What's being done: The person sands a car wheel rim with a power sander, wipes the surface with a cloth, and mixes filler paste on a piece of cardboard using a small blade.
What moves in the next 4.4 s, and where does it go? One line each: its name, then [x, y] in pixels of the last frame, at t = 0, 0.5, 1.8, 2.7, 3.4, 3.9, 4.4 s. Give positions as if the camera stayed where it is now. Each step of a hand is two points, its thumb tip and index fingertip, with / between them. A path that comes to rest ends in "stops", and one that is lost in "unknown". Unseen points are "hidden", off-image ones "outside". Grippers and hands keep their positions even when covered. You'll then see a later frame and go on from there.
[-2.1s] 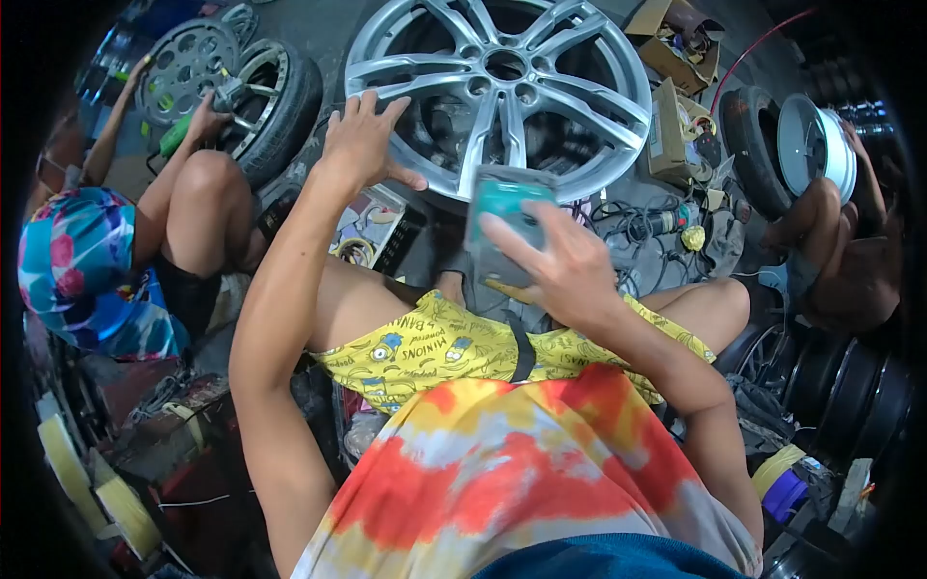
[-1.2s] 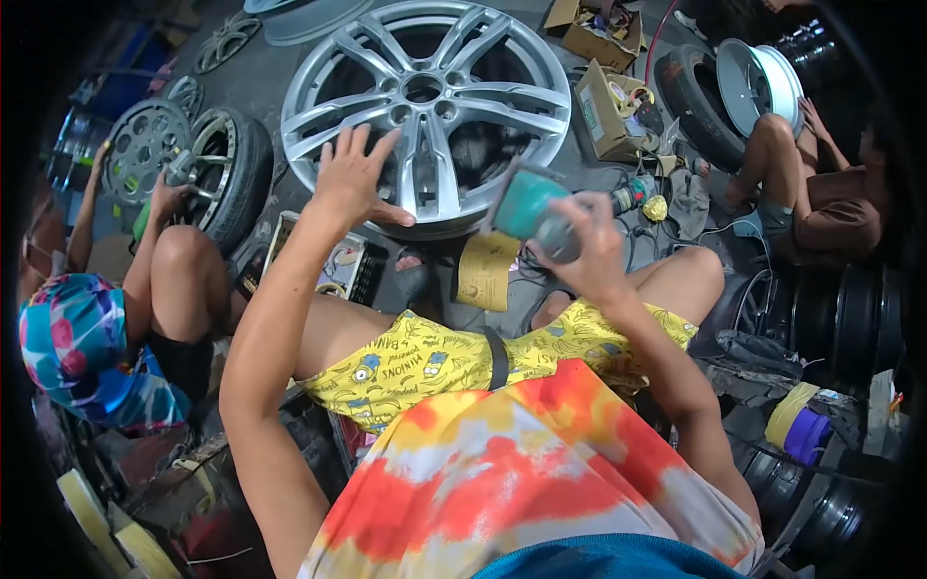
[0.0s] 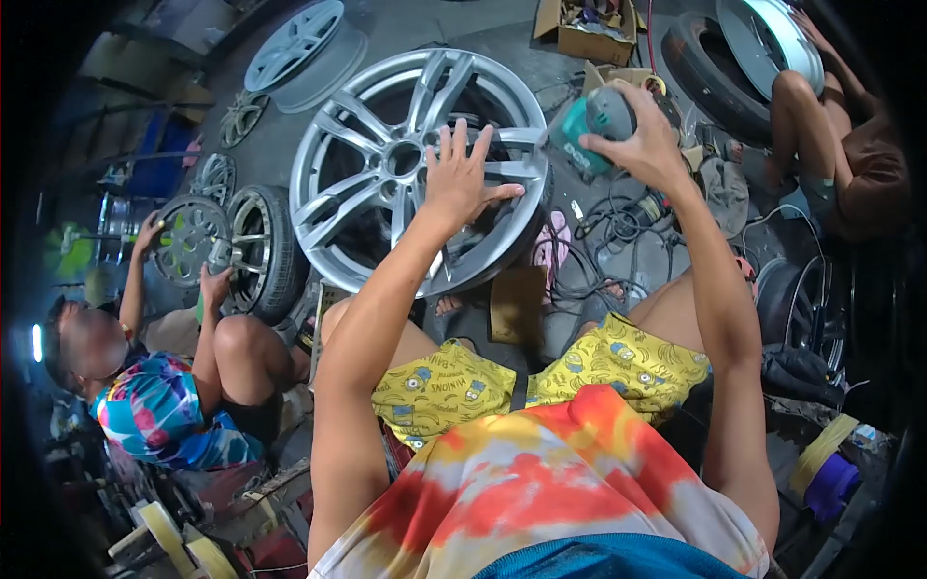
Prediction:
teal power sander: [594, 127] [663, 136] [719, 167] [615, 183] [663, 87] [708, 161] [682, 165]
left hand: [522, 188]/[487, 123] [558, 176]/[547, 141] [637, 123]/[630, 104] [463, 139]/[452, 142] [459, 145]/[448, 149] [451, 147]/[440, 150] [445, 146]/[432, 148]
right hand: [590, 135]/[612, 84] [614, 148]/[632, 96] [640, 151]/[663, 100] [605, 192]/[616, 147] [665, 101]/[693, 85] [713, 158]/[745, 172] [684, 158]/[697, 153]

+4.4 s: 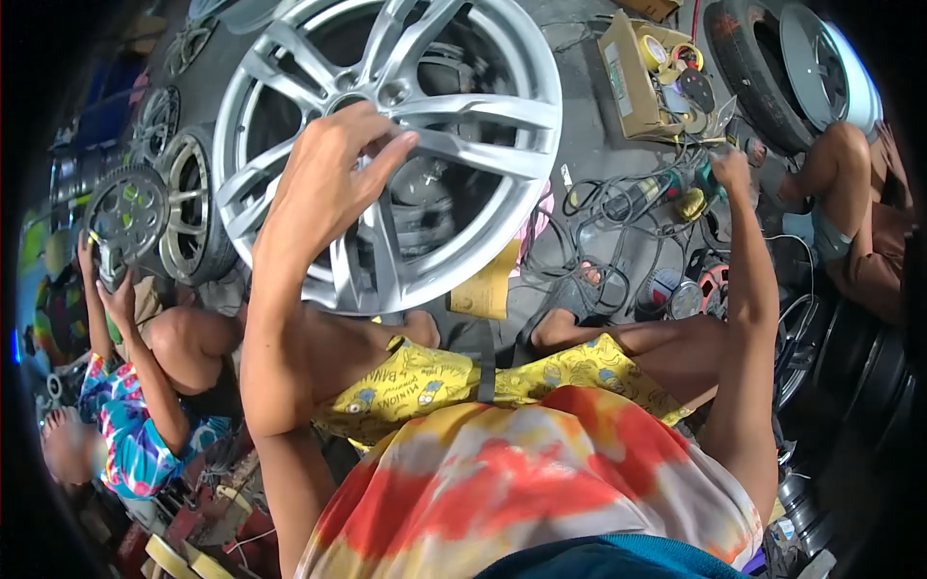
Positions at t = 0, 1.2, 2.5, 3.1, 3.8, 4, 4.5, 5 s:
pink cloth: hidden hidden [578, 190] [493, 210] [466, 274] [533, 188] [501, 226] [455, 307]
small purple sandpaper piece: hidden hidden hidden hidden hidden hidden [254, 397] [179, 347]
left hand: [409, 136]/[389, 133] [483, 194]/[474, 172] [384, 408]/[379, 409] [385, 389]/[385, 388] [356, 401]/[359, 398] [352, 417]/[353, 414] [249, 396]/[256, 399] [187, 359]/[177, 352]
right hand: [706, 150]/[721, 148] [514, 224]/[521, 214] [614, 168]/[613, 165] [510, 178]/[527, 179] [471, 288]/[464, 269] [536, 144]/[561, 150] [526, 174]/[539, 193] [484, 257]/[496, 275]

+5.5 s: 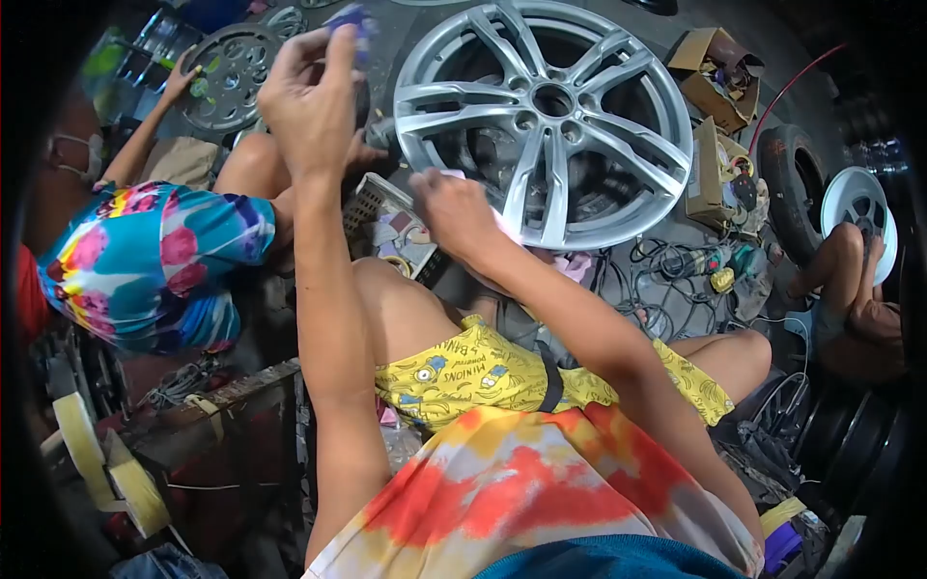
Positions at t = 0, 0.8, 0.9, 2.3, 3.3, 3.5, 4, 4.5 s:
pink cloth: [490, 214] [512, 281] [525, 291] [550, 311] stops
small purple sandpaper piece: [349, 26] [451, 57] [495, 68] [628, 242] [619, 250] [629, 241] [625, 243] [645, 222]
left hand: [350, 29]/[345, 31] [450, 55]/[443, 54] [491, 69]/[482, 71] [536, 102]/[508, 101] [547, 112]/[520, 108] [554, 114]/[526, 109] [588, 246]/[589, 210] [593, 236]/[584, 218]
right hand: [426, 197]/[427, 189] [548, 282]/[556, 277] [581, 295]/[588, 292] [622, 237]/[616, 248] [612, 236]/[615, 258] [623, 232]/[624, 253] [622, 235]/[617, 249] [649, 215]/[635, 220]

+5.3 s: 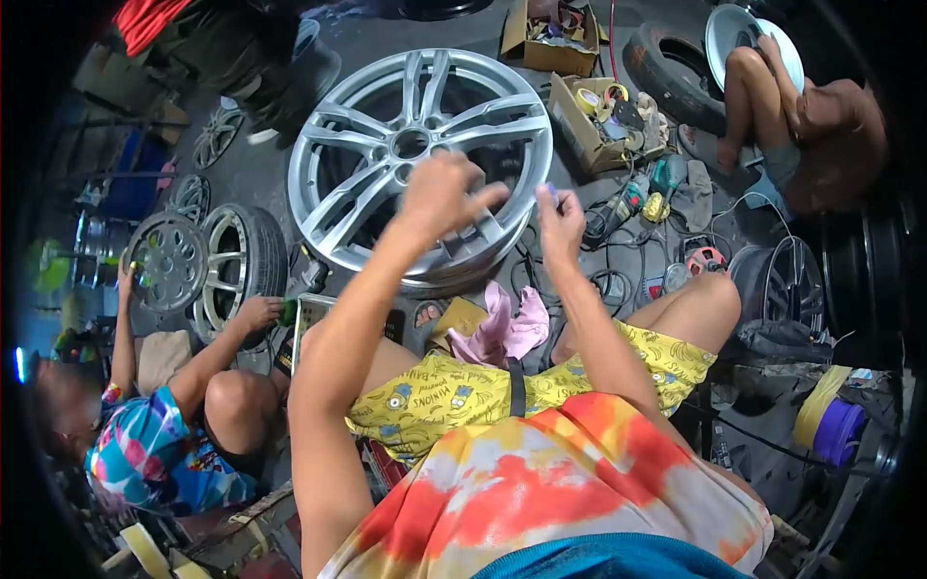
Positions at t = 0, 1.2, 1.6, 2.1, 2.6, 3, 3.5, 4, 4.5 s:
silver double-spoke wheel rim: [411, 146] [419, 162] [422, 159] [432, 162] [418, 169] [404, 169] [391, 170] stops
small purple sandpaper piece: [549, 191] [572, 196] [571, 175] [573, 184] [566, 170] [552, 174] [553, 163] [552, 143] [553, 172]
left hand: [504, 190]/[475, 173] [389, 205]/[362, 225] [383, 187]/[363, 203] [378, 118]/[362, 124] [362, 136]/[349, 153] [353, 136]/[341, 149] stops
right hand: [542, 185]/[543, 202] [566, 187]/[561, 200] [571, 166]/[563, 178] [571, 176]/[561, 191] [562, 156]/[551, 167] [546, 165]/[538, 176] [543, 153]/[543, 172] [540, 135]/[543, 153] [541, 153]/[549, 175]

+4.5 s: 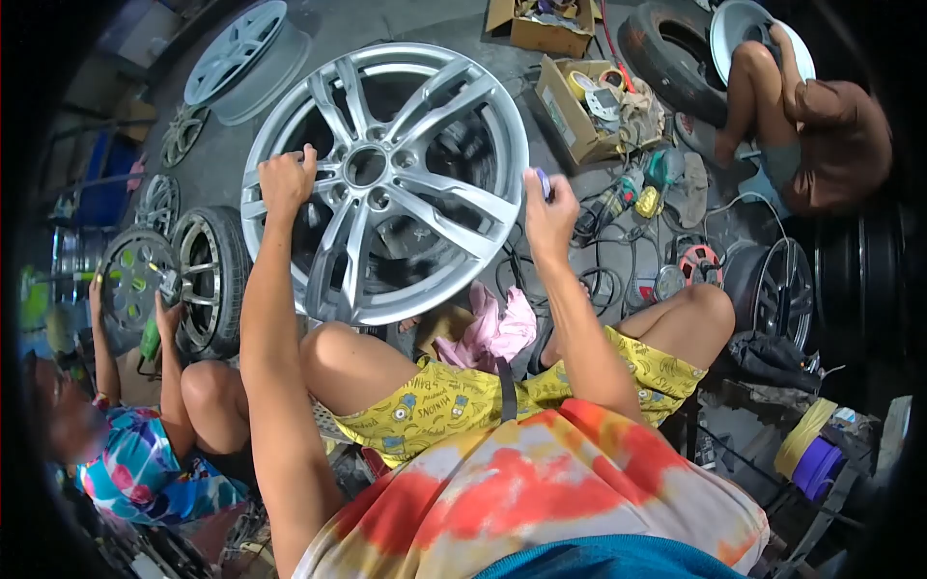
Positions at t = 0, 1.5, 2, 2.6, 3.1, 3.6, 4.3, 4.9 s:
small purple sandpaper piece: [542, 182] [536, 169] [535, 127] [545, 140] [548, 185] [558, 123] [519, 232] [512, 249]
right hand: [528, 161]/[537, 186] [530, 162]/[528, 176] [522, 117]/[525, 134] [523, 127]/[527, 139] [527, 166]/[533, 180] [534, 106]/[545, 118] [505, 225]/[512, 237] [497, 241]/[503, 259]

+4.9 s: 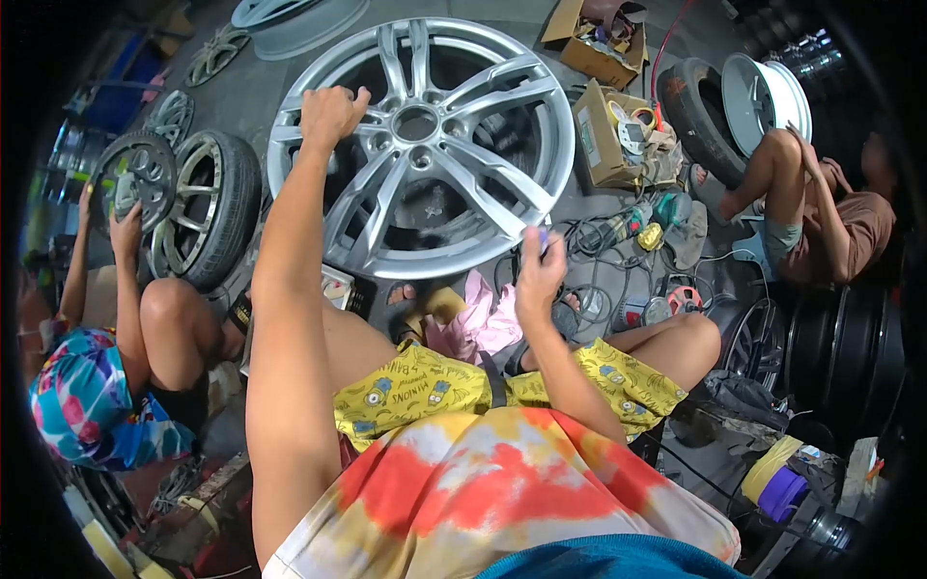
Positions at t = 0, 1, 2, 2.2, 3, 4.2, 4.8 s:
small purple sandpaper piece: [542, 239] [543, 233] [533, 240] [501, 261] [535, 234] stops
right hand: [531, 227]/[530, 246] [524, 239]/[523, 257] [527, 231]/[520, 241] [506, 246]/[506, 236] [529, 230]/[522, 225] [524, 226]/[529, 244] [525, 227]/[536, 244]

